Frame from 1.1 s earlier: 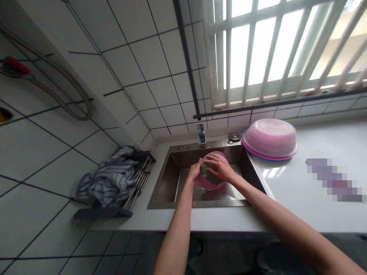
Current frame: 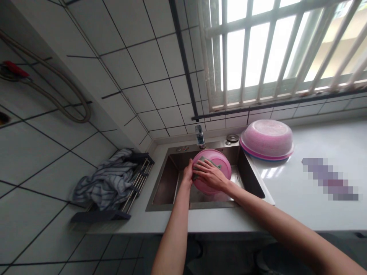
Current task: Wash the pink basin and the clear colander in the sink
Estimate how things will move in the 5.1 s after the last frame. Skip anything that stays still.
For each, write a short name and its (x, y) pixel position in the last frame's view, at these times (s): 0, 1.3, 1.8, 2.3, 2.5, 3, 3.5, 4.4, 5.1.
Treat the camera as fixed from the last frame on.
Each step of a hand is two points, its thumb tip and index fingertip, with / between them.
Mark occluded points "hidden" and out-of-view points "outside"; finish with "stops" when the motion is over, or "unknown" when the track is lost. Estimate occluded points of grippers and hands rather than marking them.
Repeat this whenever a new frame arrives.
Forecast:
pink plastic basin: (211, 171) (205, 167) (206, 167) (209, 180) (210, 179) (205, 177) (203, 171) (166, 155) (167, 147)
green scouring cloth: (205, 163) (205, 158) (206, 157) (227, 153) (222, 160) (221, 182) (215, 176) (226, 176) (245, 168)
left hand: (194, 158)/(197, 165) (186, 159)/(191, 161) (186, 159)/(192, 161) (209, 169)/(207, 170) (211, 169)/(210, 170) (200, 163)/(193, 154) (195, 165)/(185, 160) (160, 167)/(154, 164) (164, 161)/(162, 161)
right hand: (200, 177)/(192, 171) (211, 163)/(206, 154) (213, 163)/(206, 154) (227, 151)/(226, 145) (220, 156)/(219, 155) (209, 177)/(207, 175) (209, 179)/(208, 179) (218, 168)/(215, 169) (224, 160)/(224, 158)

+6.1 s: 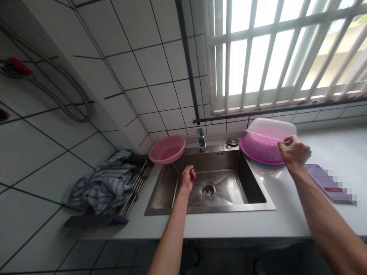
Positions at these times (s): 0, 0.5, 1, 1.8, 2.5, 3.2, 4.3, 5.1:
clear plastic colander: (271, 130) (268, 113) (219, 178) (208, 169) (213, 181) (211, 175) stops
green scouring cloth: (288, 144) (298, 141) hidden hidden hidden hidden hidden hidden
left hand: (194, 167)/(191, 169) (192, 165)/(190, 168) (198, 144)/(192, 133) (202, 132)/(204, 131) (211, 170)/(207, 162) (198, 166)/(199, 161) stops
right hand: (280, 143)/(286, 142) (293, 133)/(295, 136) (232, 168)/(234, 167) (223, 164)/(226, 165) (222, 167)/(223, 167) (226, 164)/(227, 164) (225, 169)/(226, 167) (226, 168)/(227, 168)

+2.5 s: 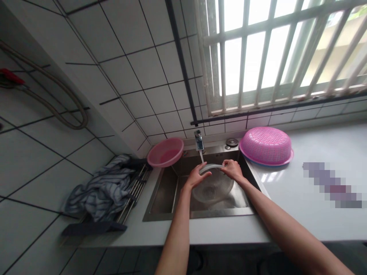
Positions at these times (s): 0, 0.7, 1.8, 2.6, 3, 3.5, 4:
left hand: (209, 173)/(206, 164) (197, 168)/(198, 164) (198, 168)/(199, 164) (198, 168)/(199, 164) (200, 168)/(201, 165) (196, 158)/(189, 149) (203, 145)/(196, 130)

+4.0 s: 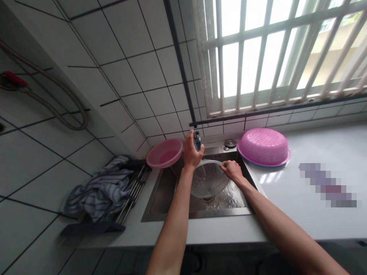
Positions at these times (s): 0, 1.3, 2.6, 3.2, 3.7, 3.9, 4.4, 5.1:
clear plastic colander: (209, 180) (209, 185) (210, 187) (221, 182) (220, 181) (218, 181) (221, 184) (221, 183)
green scouring cloth: hidden hidden (220, 174) (212, 188) (214, 187) (216, 183) (220, 171) (212, 182)
left hand: (202, 145)/(195, 131) (205, 174)/(197, 164) (208, 176)/(200, 164) (206, 169)/(209, 170) (203, 168)/(205, 169) (203, 169)/(205, 169) (204, 170)/(206, 172) (204, 169)/(209, 172)
right hand: (220, 165)/(222, 166) (219, 164)/(219, 167) (216, 160)/(214, 159) (210, 180)/(205, 175) (215, 176)/(213, 177) (216, 167)/(216, 166) (221, 156)/(224, 156) (216, 174)/(211, 171)

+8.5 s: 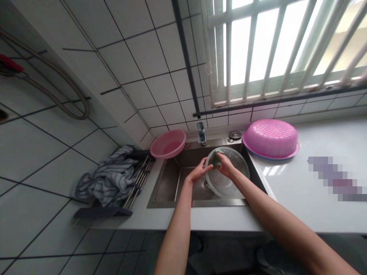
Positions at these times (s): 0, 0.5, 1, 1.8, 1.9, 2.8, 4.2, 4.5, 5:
green scouring cloth: (215, 161) (213, 162) (211, 163) (210, 170) (209, 179) (212, 168) (212, 170) (210, 178) (210, 179)
left hand: (213, 165)/(212, 159) (207, 158)/(211, 157) (206, 157)/(211, 157) (208, 159)/(211, 155) (208, 159)/(211, 156) (207, 159)/(213, 158) stops

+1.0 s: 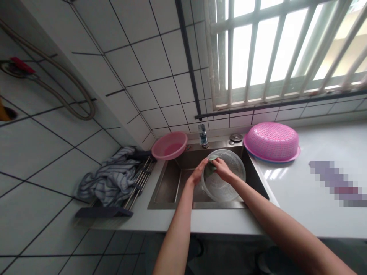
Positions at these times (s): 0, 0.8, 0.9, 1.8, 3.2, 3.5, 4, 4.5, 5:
green scouring cloth: (212, 164) (211, 172) (210, 181) (214, 169) (213, 171) (211, 180) (211, 181) (215, 170) (217, 166)
right hand: (211, 161)/(210, 162) (208, 170)/(207, 170) (206, 177)/(205, 177) (213, 160)/(212, 162) (211, 162)/(211, 163) (206, 175)/(206, 177) (207, 176)/(206, 177) (213, 162)/(211, 163) (217, 157)/(216, 158)

